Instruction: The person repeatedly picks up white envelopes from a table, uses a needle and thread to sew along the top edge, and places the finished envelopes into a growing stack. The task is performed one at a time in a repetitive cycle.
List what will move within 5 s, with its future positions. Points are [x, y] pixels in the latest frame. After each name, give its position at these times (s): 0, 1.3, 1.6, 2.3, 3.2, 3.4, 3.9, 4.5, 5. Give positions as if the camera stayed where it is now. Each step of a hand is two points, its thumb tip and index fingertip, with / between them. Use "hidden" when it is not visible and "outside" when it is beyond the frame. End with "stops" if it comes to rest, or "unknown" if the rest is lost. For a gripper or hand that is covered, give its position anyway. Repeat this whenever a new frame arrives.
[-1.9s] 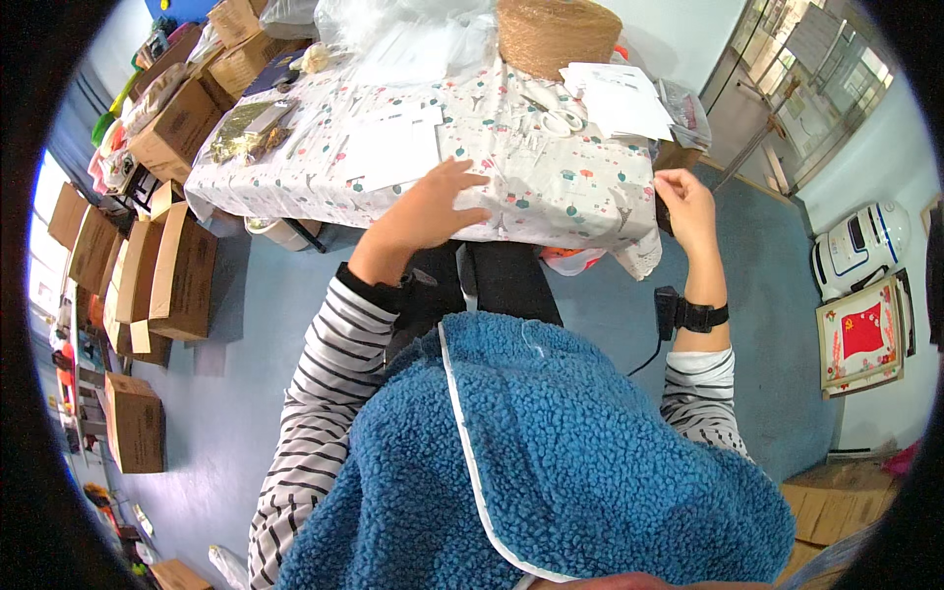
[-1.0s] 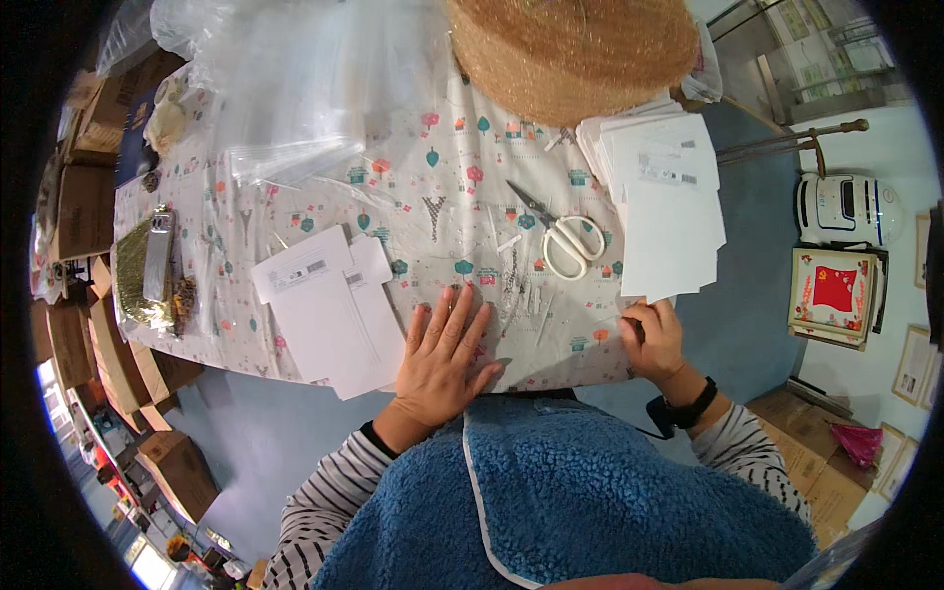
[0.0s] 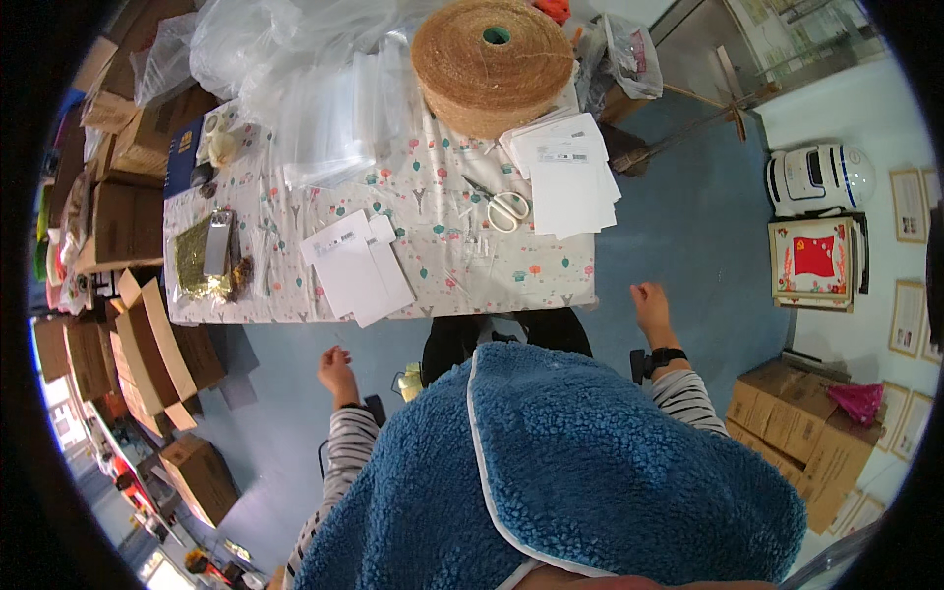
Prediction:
white header card with barcode: [350, 265] [350, 265] [350, 265] [346, 263] [365, 246] [403, 211] [418, 201] stops
long thin metal needle: hidden hidden hidden hidden [482, 253] [470, 204] [464, 178] stops
left hand: [336, 348]/[339, 348] [343, 242]/[339, 238] [365, 277]/[341, 280] [359, 272]/[300, 258] [343, 255]/[331, 229] [377, 210]/[368, 179] [402, 202]/[415, 174] [410, 204]/[418, 182] [411, 200]/[420, 181]
right hand: [634, 289]/[640, 291] [675, 215]/[672, 220] [625, 174]/[624, 175] [496, 76]/[502, 65] [485, 251]/[490, 252] [462, 201]/[465, 203] [459, 176]/[459, 177] stops

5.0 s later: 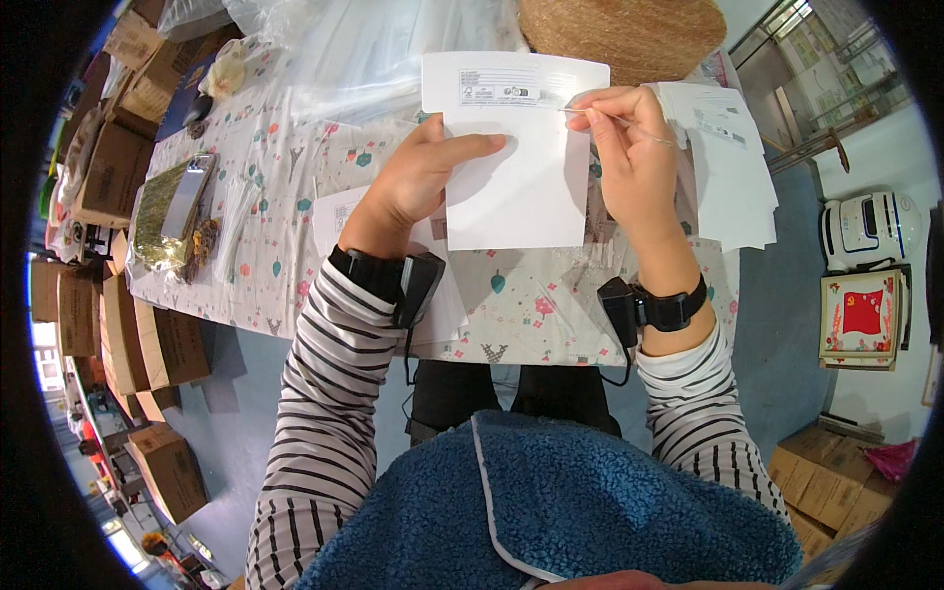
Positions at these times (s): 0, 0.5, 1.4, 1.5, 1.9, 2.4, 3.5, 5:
white header card with barcode: [516, 149] [515, 149] [507, 145] [506, 144] [494, 142] [494, 140] [501, 144] [513, 156]
left hand: [499, 141]/[514, 119] [503, 143]/[517, 119] [491, 137]/[503, 120] [487, 133]/[502, 118] [462, 111]/[498, 100] [446, 95]/[486, 92] [457, 97]/[495, 96] [497, 125]/[506, 91]
right hand: [592, 109]/[599, 112] [593, 111]/[598, 113] [587, 116]/[589, 117] [578, 121]/[582, 122] [571, 124]/[572, 125] [580, 120]/[584, 123] [578, 123]/[580, 123] [588, 113]/[592, 113]

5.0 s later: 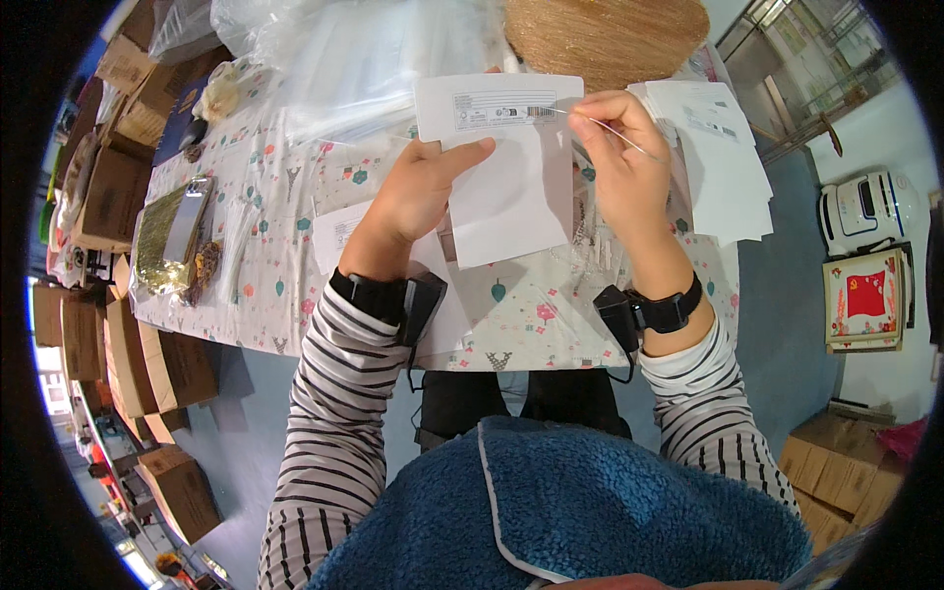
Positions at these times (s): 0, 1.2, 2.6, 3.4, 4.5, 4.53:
white header card with barcode: [506, 167] [504, 161] [497, 163] [520, 155] [526, 180] [528, 179]
long thin metal needle: [597, 124] [604, 114] [585, 119] [585, 107] [550, 147] [549, 146]
left hand: [488, 137]/[496, 102] [475, 138]/[492, 113] [495, 150]/[490, 95] [491, 138]/[493, 104] [513, 173]/[512, 135] [513, 173]/[514, 134]
right hand: [577, 119]/[581, 118] [574, 110]/[570, 102] [571, 119]/[561, 112] [586, 111]/[581, 103] [534, 139]/[541, 139] [535, 139]/[541, 138]

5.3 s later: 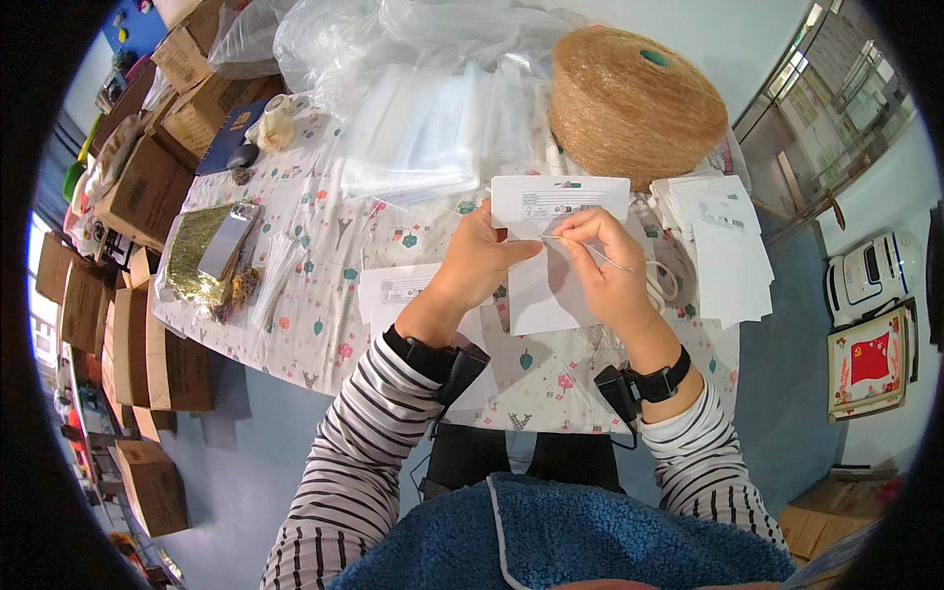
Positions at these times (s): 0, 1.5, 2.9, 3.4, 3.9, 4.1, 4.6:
white header card with barcode: [561, 252] [559, 231] [722, 227] [805, 235] [799, 263] [807, 270] [818, 274]
white header card with barcode: [729, 248] [729, 248] [729, 248] [729, 248] [723, 253] [721, 236] [750, 237]
small stack of white header cards: [428, 332] [428, 332] [436, 333] [440, 352] stops
long thin metal needle: [587, 248] [605, 242] [777, 254] hidden hidden hidden hidden
left hand: [535, 247]/[533, 207] [540, 236]/[534, 197] [459, 311]/[380, 281] [506, 318]/[441, 278] [695, 283]/[681, 272] [686, 286]/[679, 276] [704, 289]/[699, 279]
right hand: [568, 241]/[573, 239] [590, 225]/[596, 228] [766, 246]/[764, 242] [821, 282]/[818, 278] [808, 315]/[805, 310] [814, 322]/[810, 315] [820, 329]/[817, 322]

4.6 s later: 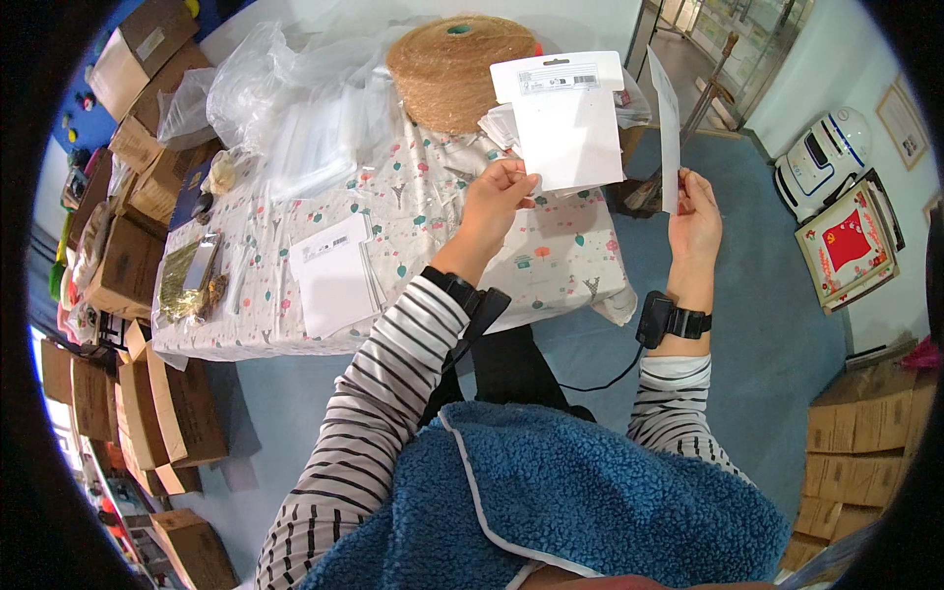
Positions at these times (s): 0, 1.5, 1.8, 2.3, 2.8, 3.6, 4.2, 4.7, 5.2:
white header card with barcode: [667, 130] [596, 162] [600, 162] [569, 135] [562, 131] [550, 133] stops
white header card with barcode: [565, 121] [345, 272] [345, 272] [347, 268] [338, 227] [377, 213] [381, 214] [389, 182] [429, 185]
small stack of white header cards: [336, 276] [336, 276] [336, 276] [344, 276] [329, 240] [360, 214] stops
long thin metal needle: hidden hidden hidden hidden hidden [416, 143] [441, 147] [416, 135] [438, 136]
left hand: [535, 176]/[531, 170] [344, 278]/[294, 275] [344, 276]/[291, 275] [332, 269]/[309, 275] [306, 221]/[311, 228] [349, 206]/[319, 199] [356, 213]/[328, 196] [347, 149]/[352, 147] [408, 167]/[413, 141]
right hand: [695, 178]/[689, 173] [607, 151]/[610, 152] [646, 182]/[649, 183] [595, 149]/[597, 149] [593, 144]/[590, 142] [409, 146]/[412, 141] [427, 151]/[432, 146] [424, 133]/[431, 127] [430, 136]/[438, 132]

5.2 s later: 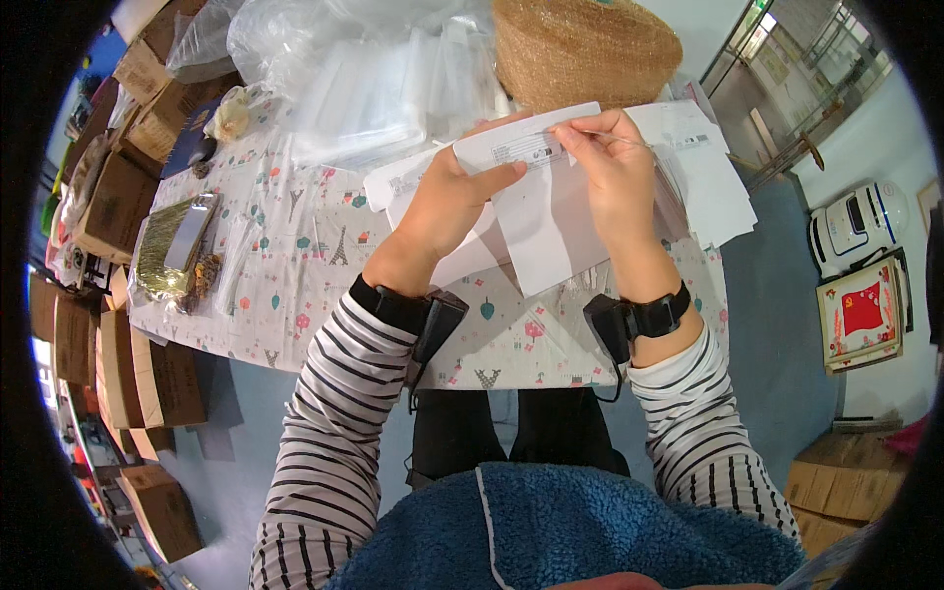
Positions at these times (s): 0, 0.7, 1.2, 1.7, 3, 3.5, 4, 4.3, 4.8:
white header card with barcode: [543, 196] [523, 164] [481, 120] [481, 119] [705, 135] [705, 154] [701, 162] [690, 162] [690, 162]
left hand: [524, 165]/[531, 127] [480, 135]/[481, 98] [418, 106]/[421, 69] [389, 102]/[424, 76] [418, 189]/[389, 155] [418, 202]/[379, 175] [421, 199]/[369, 165] [419, 198]/[365, 163] [415, 199]/[376, 162]
right hand: [565, 130]/[576, 127] [582, 122]/[590, 119] [569, 133]/[584, 129] [563, 137]/[578, 131] [756, 148]/[767, 144] [763, 166]/[771, 157] [768, 169]/[770, 157] [767, 157]/[773, 141] [714, 155]/[720, 138]

